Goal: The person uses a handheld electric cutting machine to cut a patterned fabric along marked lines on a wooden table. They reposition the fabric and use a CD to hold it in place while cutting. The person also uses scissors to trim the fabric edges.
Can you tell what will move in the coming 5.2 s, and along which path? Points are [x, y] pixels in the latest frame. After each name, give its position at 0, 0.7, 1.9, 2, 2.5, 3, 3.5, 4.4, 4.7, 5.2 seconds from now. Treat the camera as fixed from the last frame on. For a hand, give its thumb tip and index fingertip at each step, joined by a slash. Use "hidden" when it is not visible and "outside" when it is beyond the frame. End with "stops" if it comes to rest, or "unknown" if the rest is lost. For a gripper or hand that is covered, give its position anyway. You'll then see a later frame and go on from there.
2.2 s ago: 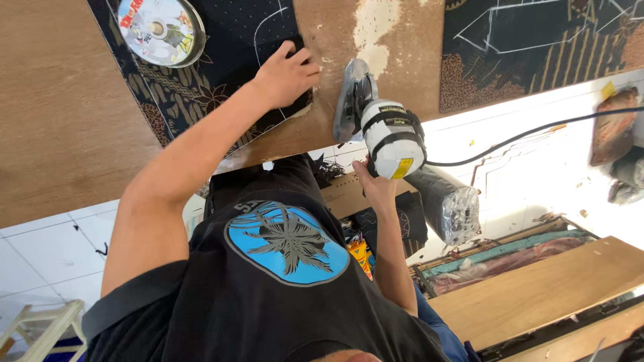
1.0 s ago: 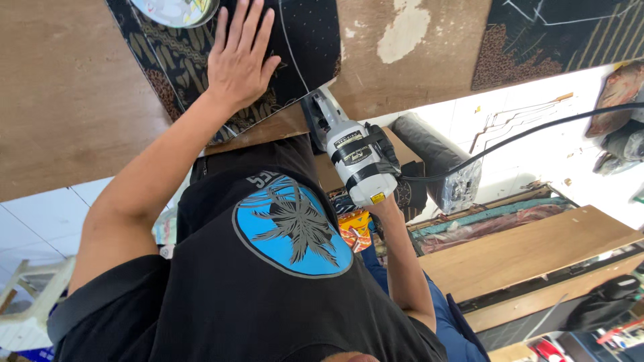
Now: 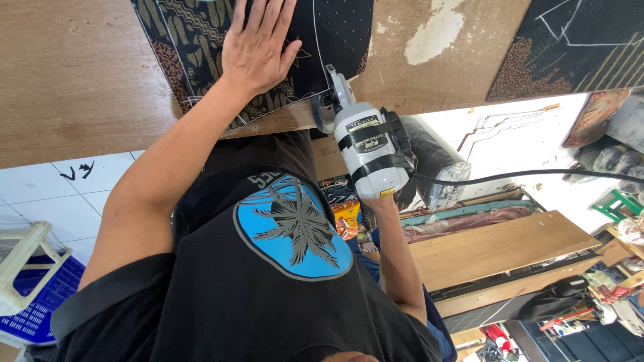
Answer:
white electric fabric cutter: [362, 143] [357, 115] [339, 102] [338, 105] [328, 96] [316, 74] [311, 65] [314, 52] [321, 34] outside
black patterned fabric panel: [257, 35] [257, 22] outside stops
right hand: [359, 174]/[359, 164] [331, 142]/[330, 132] [306, 127]/[314, 108] [306, 129]/[314, 108] [290, 113]/[299, 102] [260, 76]/[268, 86] [245, 59]/[236, 73] [231, 34]/[230, 41] [235, 15]/[228, 24] outside

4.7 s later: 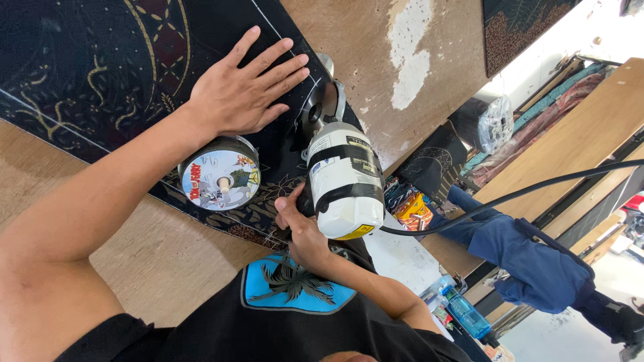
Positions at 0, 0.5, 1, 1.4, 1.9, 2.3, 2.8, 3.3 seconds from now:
white electric fabric cutter: [340, 166] [377, 96] [413, 15] outside outside [382, 10] [382, 10] [384, 57]
black patterned fabric panel: [166, 75] [166, 75] [166, 75] [166, 75] [166, 75] [208, 108] [182, 79] [136, 61]
rounded black fabric offcut: hidden hidden [331, 130] [348, 125] [275, 301] hidden hidden hidden
left hand: [288, 108]/[308, 67] [284, 108]/[301, 63] [319, 129]/[316, 82] [354, 159]/[367, 140] [295, 257]/[284, 251] [287, 201]/[284, 195] [279, 155]/[254, 133] [229, 44]/[237, 13]
right hand: [281, 199]/[274, 197] [310, 137]/[317, 130] [377, 45]/[387, 45] [376, 46]/[390, 20] [380, 67]/[389, 39] [372, 78]/[380, 56] [363, 78]/[372, 59] [363, 111]/[373, 115]

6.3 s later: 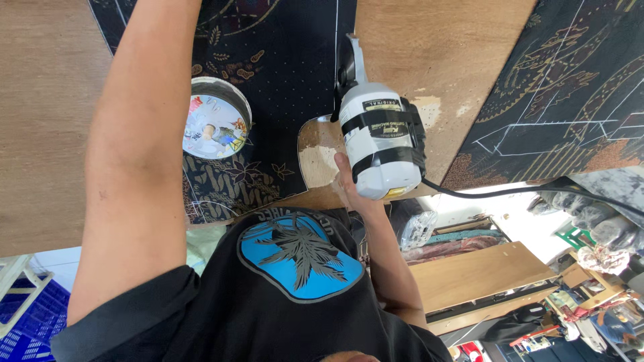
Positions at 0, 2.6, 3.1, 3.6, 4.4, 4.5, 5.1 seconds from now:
white electric fabric cutter: [377, 131] outside outside outside outside [407, 5] [421, 50]
stack of cartoon-label CDs: [213, 121] [213, 121] [213, 121] [213, 121] [213, 121] [213, 121] [61, 131]
long thin black fabric strip: hidden [376, 30] [376, 30] [390, 120] hidden hidden hidden
right hand: [337, 155]/[344, 159] outside unknown

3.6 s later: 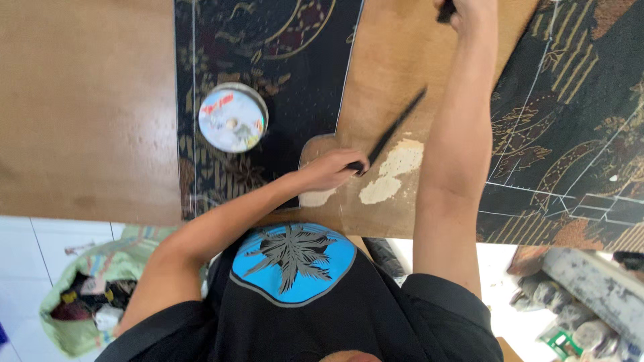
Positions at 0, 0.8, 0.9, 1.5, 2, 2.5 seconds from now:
white electric fabric cutter: [446, 10] [422, 32] [414, 38] [422, 73] [417, 59] [420, 68]
black patterned fabric panel: [267, 65] [267, 65] [267, 65] [267, 65] [204, 82] [209, 80]
stack of cartoon-label CDs: [232, 119] [232, 119] [232, 119] [104, 83] outside outside
left hand: [350, 171]/[358, 169] [171, 196]/[156, 191] [165, 137]/[138, 127] unknown
right hand: outside [389, 73]/[416, 61] [381, 77]/[401, 75] [388, 102]/[395, 110] [383, 86]/[392, 92] [381, 94]/[396, 95]

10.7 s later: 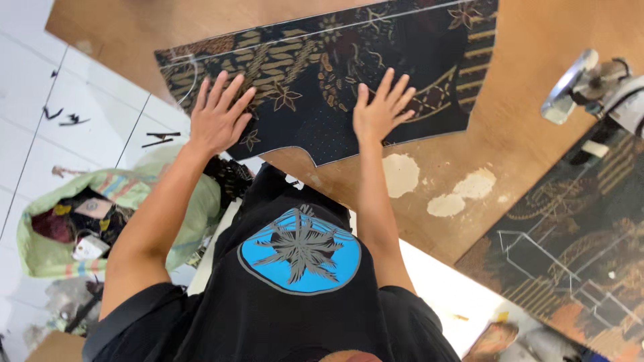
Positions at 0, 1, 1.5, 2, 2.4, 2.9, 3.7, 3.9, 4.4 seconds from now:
black patterned fabric panel: [337, 85] [430, 47] [455, 4] [455, 4] [455, 4] [455, 4] [358, 140] [356, 144] [355, 160]
black scissors: hidden hidden hidden hidden outside [375, 66] [293, 210] [290, 213] [294, 194]
left hand: [246, 117]/[249, 93] [248, 32]/[253, 6] [262, 23]/[272, 1] [265, 22]/[276, 1] [269, 32]/[278, 13] [277, 46]/[287, 30] [308, 132]/[304, 134] [302, 142]/[291, 144] [303, 160]/[298, 168]
right hand: [363, 86]/[393, 70] outside unknown

